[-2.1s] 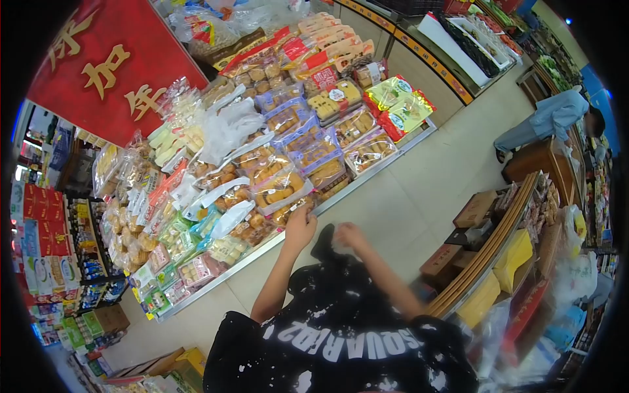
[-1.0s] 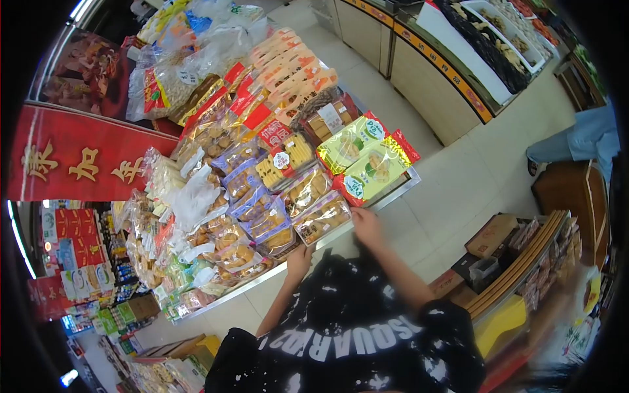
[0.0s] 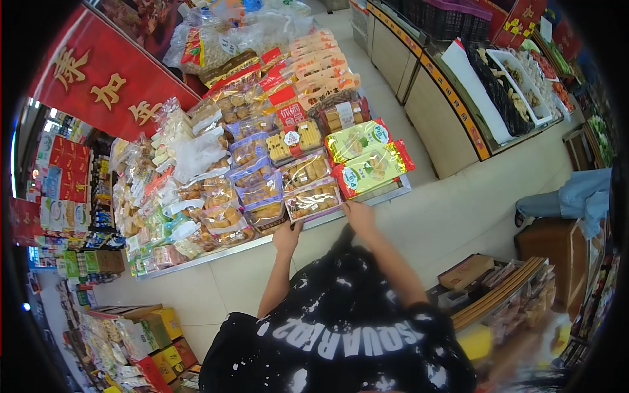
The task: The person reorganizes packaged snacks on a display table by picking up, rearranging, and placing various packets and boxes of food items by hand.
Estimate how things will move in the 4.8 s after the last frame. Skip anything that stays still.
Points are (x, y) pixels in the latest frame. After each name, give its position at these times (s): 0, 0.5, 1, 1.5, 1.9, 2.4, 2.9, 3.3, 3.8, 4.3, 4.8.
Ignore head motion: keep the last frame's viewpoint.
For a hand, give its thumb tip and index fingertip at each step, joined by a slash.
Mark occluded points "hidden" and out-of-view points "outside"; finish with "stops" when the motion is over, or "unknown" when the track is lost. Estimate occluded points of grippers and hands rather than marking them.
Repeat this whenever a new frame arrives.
left hand: (301, 222)/(293, 227) (294, 221)/(290, 226) (292, 219)/(289, 225) (301, 224)/(295, 221) (344, 173)/(344, 182) (334, 170)/(331, 172) (333, 158)/(332, 162) (332, 164)/(336, 166) (336, 161)/(347, 166) (333, 163)/(331, 174) (327, 163)/(322, 170)
right hand: (342, 206)/(348, 207) (341, 204)/(348, 206) (340, 206)/(346, 205) (415, 185)/(415, 182) (407, 161)/(405, 163) (407, 158)/(404, 162) (406, 146)/(402, 154) (408, 157)/(405, 164) (409, 145)/(402, 150) (407, 148)/(408, 156) (406, 146)/(406, 148)

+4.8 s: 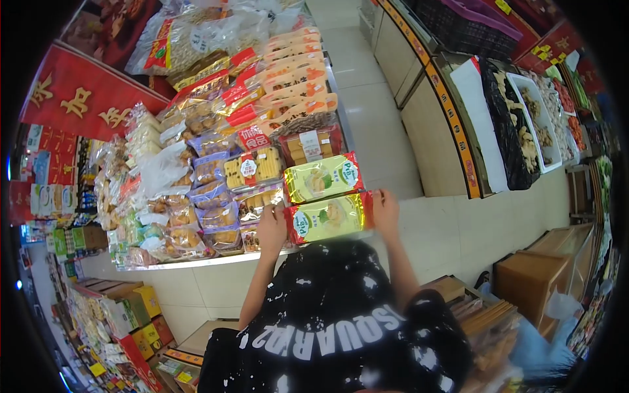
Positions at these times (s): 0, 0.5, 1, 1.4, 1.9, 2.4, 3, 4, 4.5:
green and red Pia cake packet: (323, 178) (323, 177) (325, 184) (323, 210) (324, 225) (323, 229) (310, 225) (289, 237) (279, 236)
left hand: (279, 207)/(276, 210) (285, 183)/(284, 183) (273, 185)/(280, 185) (278, 208)/(288, 205) (274, 216)/(277, 222) (269, 227)/(271, 230) (262, 222)/(265, 228) (229, 232)/(237, 228) (217, 237)/(218, 231)
right hand: (376, 192)/(377, 192) (358, 164)/(357, 167) (372, 167)/(366, 169) (370, 195)/(365, 197) (375, 214)/(371, 215) (378, 205)/(371, 206) (351, 203)/(350, 206) (338, 210)/(339, 210) (340, 202)/(338, 200)

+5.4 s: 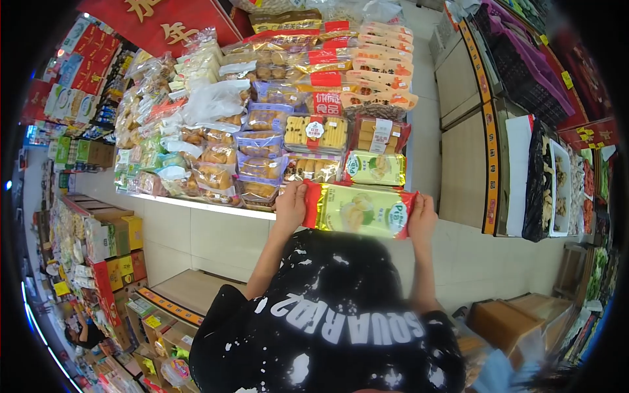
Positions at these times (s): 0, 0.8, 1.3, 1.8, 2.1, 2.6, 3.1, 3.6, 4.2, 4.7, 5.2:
green and red Pia cake packet: (360, 210) (376, 202) (388, 176) (387, 170) (387, 169) (385, 170) (387, 171) (392, 178) (305, 153) (313, 122) (313, 122)
left hand: (302, 184)/(301, 182) (336, 183)/(332, 189) (344, 154)/(340, 160) (356, 158)/(345, 163) (351, 158)/(342, 164) (348, 162)/(340, 163) (349, 162)/(340, 164) (344, 155)/(340, 152) (254, 150)/(253, 153) (252, 132)/(252, 133) (339, 188)/(332, 191)
right hand: (419, 196)/(417, 198) (420, 198)/(416, 203) (436, 174)/(435, 185) (424, 165)/(426, 173) (424, 163)/(425, 171) (425, 165)/(422, 172) (427, 166)/(426, 172) (440, 178)/(434, 188) (357, 140)/(358, 148) (401, 135)/(401, 140) (412, 208)/(407, 209)

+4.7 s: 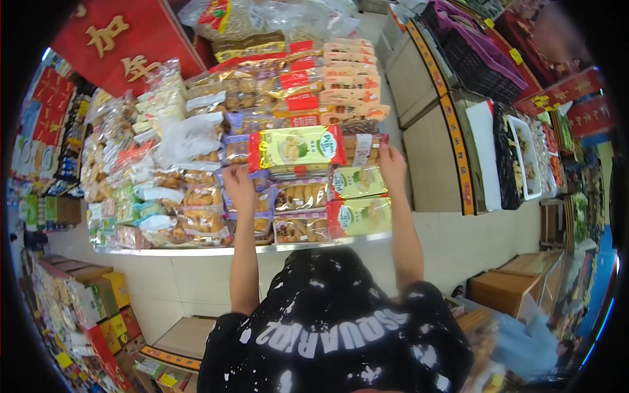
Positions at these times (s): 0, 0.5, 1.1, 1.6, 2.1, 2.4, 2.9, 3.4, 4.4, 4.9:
green and red Pia cake packet: (362, 217) (365, 217) (367, 216) (310, 207) (299, 203) stops
green and red Pia cake packet: hidden hidden hidden (371, 205) (371, 205) (371, 205) (397, 211) (400, 216) (408, 216) (407, 212)
left hand: (241, 167)/(240, 168) (333, 208)/(326, 211) (334, 206)/(328, 205) (264, 198)/(261, 195) (253, 194)/(252, 191) (254, 206)/(248, 200) (356, 226)/(354, 221) (356, 213)/(349, 213) (368, 210)/(364, 212) (365, 207)/(361, 206)
right hand: (383, 146)/(382, 150) (402, 210)/(397, 212) (404, 205)/(399, 211) (359, 196)/(356, 203) (346, 191)/(348, 194) (396, 204)/(398, 204) (397, 213)/(402, 211) (417, 214)/(417, 212) (428, 203)/(425, 204) (432, 200)/(430, 201)

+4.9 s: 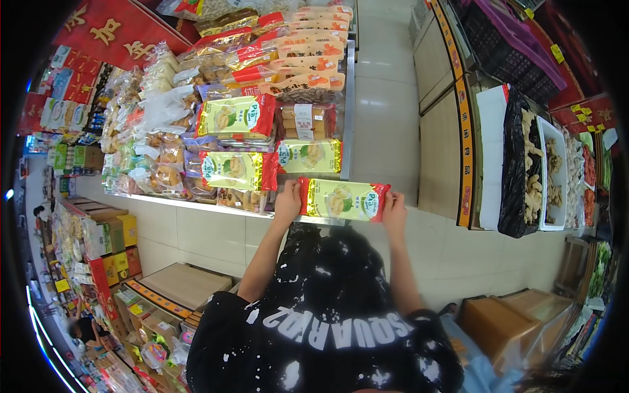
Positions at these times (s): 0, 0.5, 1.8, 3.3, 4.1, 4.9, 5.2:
green and red Pia cake packet: (344, 200) (343, 200) (208, 174) (228, 175) stops
green and red Pia cake packet: (309, 156) (309, 156) (309, 156) (311, 159) (309, 190) (325, 228) (311, 238)
left hand: (299, 184)/(296, 183) (300, 182)/(301, 191) (179, 155)/(186, 164) (186, 172)/(195, 178) (228, 205)/(235, 205) (284, 198)/(296, 205) (273, 207)/(278, 211)
right hand: (390, 194)/(392, 194) (388, 185)/(386, 196) (265, 155)/(274, 166) (332, 168)/(338, 169) (333, 193)/(337, 194) (357, 253)/(359, 253) (353, 255)/(352, 248)

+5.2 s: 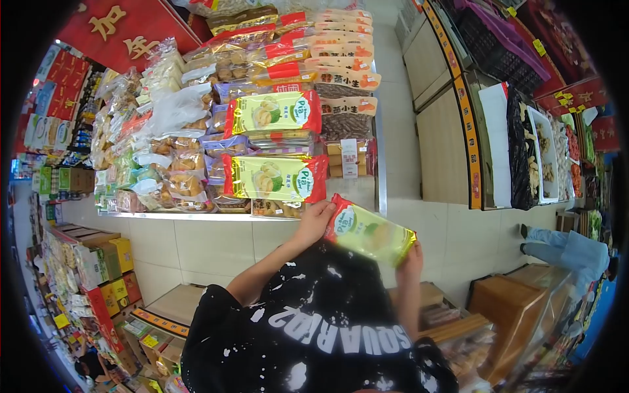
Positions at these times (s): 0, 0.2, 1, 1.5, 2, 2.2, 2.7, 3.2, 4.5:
green and red Pia cake packet: (274, 178) (274, 178) (274, 178) (274, 178) (274, 178) (274, 178) (274, 178) (270, 155) (282, 171)
green and red Pia cake packet: (371, 232) (363, 239) (290, 231) (281, 196) (269, 102) stops
left hand: (334, 205)/(336, 209) (319, 217)/(319, 217) (238, 222)/(249, 221) (213, 189)/(218, 192) (220, 97)/(219, 104) (220, 97)/(221, 104) (207, 177)/(210, 170) (231, 174)/(232, 164) (235, 192)/(243, 196)
right hand: (412, 241)/(409, 236) (404, 245)/(402, 239) (343, 219)/(341, 213) (353, 174)/(353, 170) (325, 86)/(327, 87) (325, 90)/(326, 91) (330, 179)/(334, 167) (307, 158)/(310, 154) (336, 149)/(335, 155)

